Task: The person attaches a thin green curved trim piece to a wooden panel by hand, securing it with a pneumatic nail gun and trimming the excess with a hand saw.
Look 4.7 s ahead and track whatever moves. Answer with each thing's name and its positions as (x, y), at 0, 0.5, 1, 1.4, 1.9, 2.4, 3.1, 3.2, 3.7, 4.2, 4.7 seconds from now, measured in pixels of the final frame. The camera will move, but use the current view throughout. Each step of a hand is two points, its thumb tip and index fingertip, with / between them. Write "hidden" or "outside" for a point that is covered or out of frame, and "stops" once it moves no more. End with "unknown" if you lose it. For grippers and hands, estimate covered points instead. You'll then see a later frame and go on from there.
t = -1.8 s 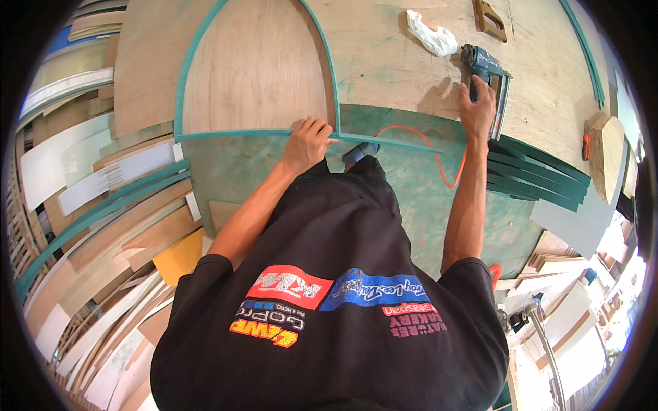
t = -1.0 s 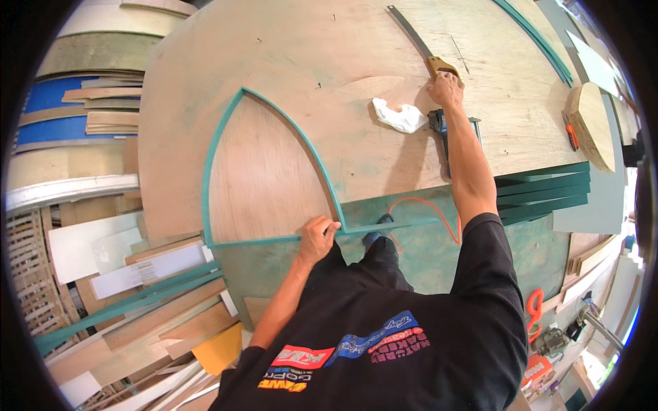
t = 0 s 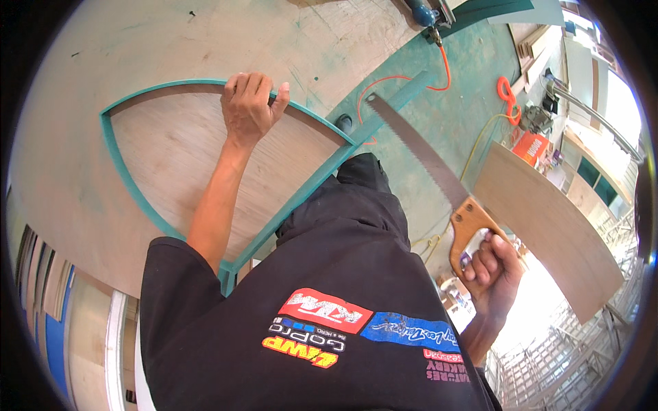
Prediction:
hand saw with wooden handle: (460, 203) (412, 184) (389, 167) (383, 164) (394, 177) (380, 171) (369, 173) (362, 159) (390, 167) (506, 97) (488, 57)
left hand: (286, 86)/(269, 91) (286, 90)/(270, 98) (288, 91)/(269, 100) (288, 91)/(268, 100) (287, 90)/(268, 100) (288, 89)/(268, 100) (287, 86)/(267, 97) (289, 86)/(268, 96) (291, 84)/(269, 93) (303, 99)/(284, 95) (347, 141)/(333, 151)
right hand: (500, 236)/(487, 237) (445, 200)/(446, 215) (413, 188)/(416, 202) (408, 184)/(408, 198) (415, 191)/(415, 203) (398, 192)/(399, 208) (369, 203)/(374, 207) (360, 192)/(366, 197) (408, 192)/(401, 206) (520, 98)/(513, 86) (486, 22)/(482, 26)

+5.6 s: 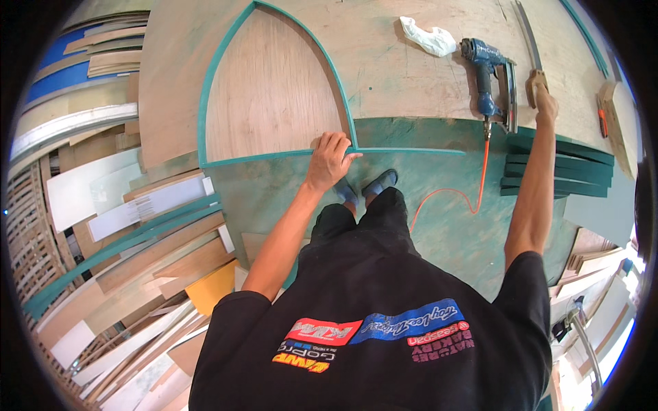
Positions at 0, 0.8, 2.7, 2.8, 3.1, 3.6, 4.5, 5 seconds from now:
blue pneumatic nail gun: (487, 72) (529, 182) (343, 195) (342, 195) (342, 196) (362, 244) (563, 205) (572, 85)
left hand: (361, 156)/(349, 144) (321, 96)/(316, 91) (360, 62)/(347, 59) (360, 62)/(346, 59) (360, 61)/(347, 59) (362, 64)/(350, 62) (311, 139)/(306, 142) (257, 144)/(254, 162)
right hand: (534, 81)/(539, 91) (521, 188)/(524, 183) (347, 194)/(339, 185) (347, 194)/(339, 185) (348, 196)/(340, 185) (372, 252)/(367, 238) (563, 201)/(556, 204) (572, 102)/(581, 89)

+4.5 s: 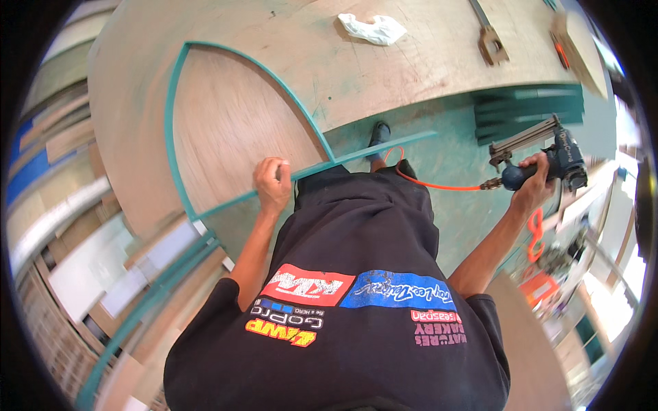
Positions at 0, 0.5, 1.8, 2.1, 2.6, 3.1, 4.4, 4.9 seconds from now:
hand saw with wooden handle: (487, 33) (487, 33) (483, 29) (483, 36) (477, 48) (486, 54) (343, 221) (337, 206)
blue pneumatic nail gun: (543, 159) (528, 31) (519, 44) stops
left hand: (286, 160)/(283, 163) (236, 178)/(239, 194) (234, 181)/(246, 184) (250, 182)/(264, 162) (280, 180)/(296, 165) (208, 200)/(227, 183) (296, 66)/(262, 48) (296, 74)/(261, 55)
right hand: (542, 153)/(536, 157) (529, 45)/(536, 30) (471, 42)/(492, 42) (469, 52)/(476, 51) (475, 65)/(492, 68) (494, 69)/(492, 70) (351, 250)/(367, 257) (348, 239)/(363, 219)

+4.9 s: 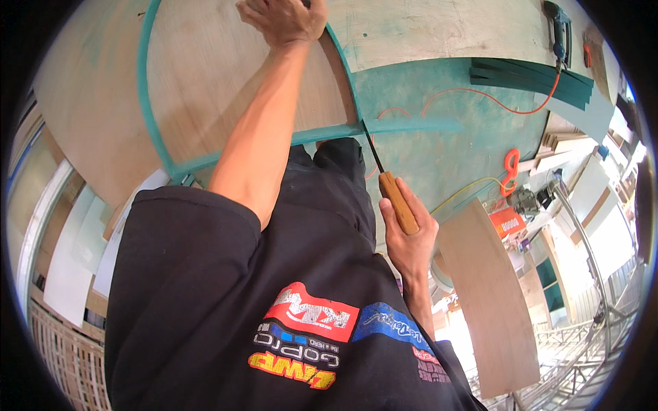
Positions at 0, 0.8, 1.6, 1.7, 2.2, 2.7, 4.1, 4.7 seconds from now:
hand saw with wooden handle: (385, 175) (370, 140) (369, 143) (373, 150) (384, 168) (387, 178) (380, 180) (374, 181)
right hand: (385, 203)/(399, 180) (373, 170)/(384, 152) (370, 173)/(382, 150) (374, 174)/(384, 152) (383, 190)/(392, 167) (386, 202)/(396, 183) (376, 209)/(392, 184) (368, 214)/(385, 193)

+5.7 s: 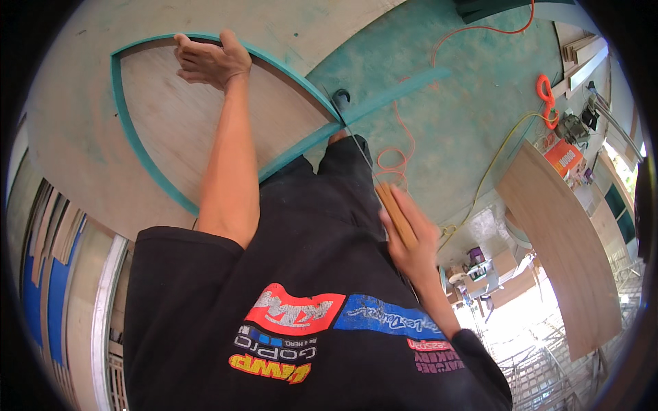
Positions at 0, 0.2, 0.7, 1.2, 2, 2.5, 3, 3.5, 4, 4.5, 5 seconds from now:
hand saw with wooden handle: (379, 186) (354, 142) (353, 140) (351, 135) (375, 179) (368, 164) (357, 145) (353, 127) (407, 148) (397, 173) (402, 161)
left hand: (226, 34)/(180, 35) (223, 34)/(178, 36) (222, 37)/(177, 39) (225, 34)/(180, 35) (221, 33)/(175, 37) (224, 31)/(179, 34) (225, 34)/(179, 37) (222, 28)/(176, 34) (217, 22)/(168, 32) (326, 105)/(323, 96) (332, 161)/(335, 157)
right hand: (383, 215)/(393, 187) (359, 170)/(368, 145) (358, 170)/(366, 144) (357, 162)/(360, 136) (381, 206)/(382, 182) (373, 191)/(376, 168) (363, 169)/(368, 145) (357, 147)/(359, 130) (403, 154)/(410, 145) (397, 174)/(400, 171) (401, 171)/(404, 163)

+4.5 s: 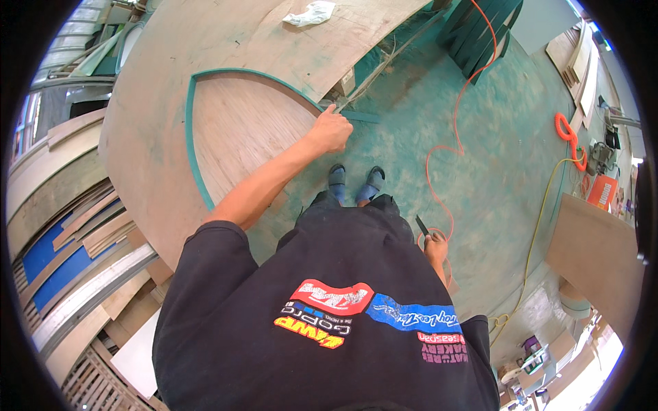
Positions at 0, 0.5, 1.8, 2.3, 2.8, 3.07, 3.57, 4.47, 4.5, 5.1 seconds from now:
hand saw with wooden handle: (428, 235) (423, 204) (345, 131) (348, 141) (342, 136) (349, 146) stops
left hand: (340, 140)/(338, 135) (346, 190)/(349, 188) (303, 104)/(273, 100) (304, 105)/(276, 100) (302, 103)/(275, 99) stops
right hand: (427, 236)/(432, 234) (422, 214)/(426, 209) (345, 148)/(355, 131) (344, 158)/(356, 140) (341, 158)/(351, 141) (345, 161)/(355, 144) (350, 172)/(360, 150) (347, 167)/(357, 147) stops

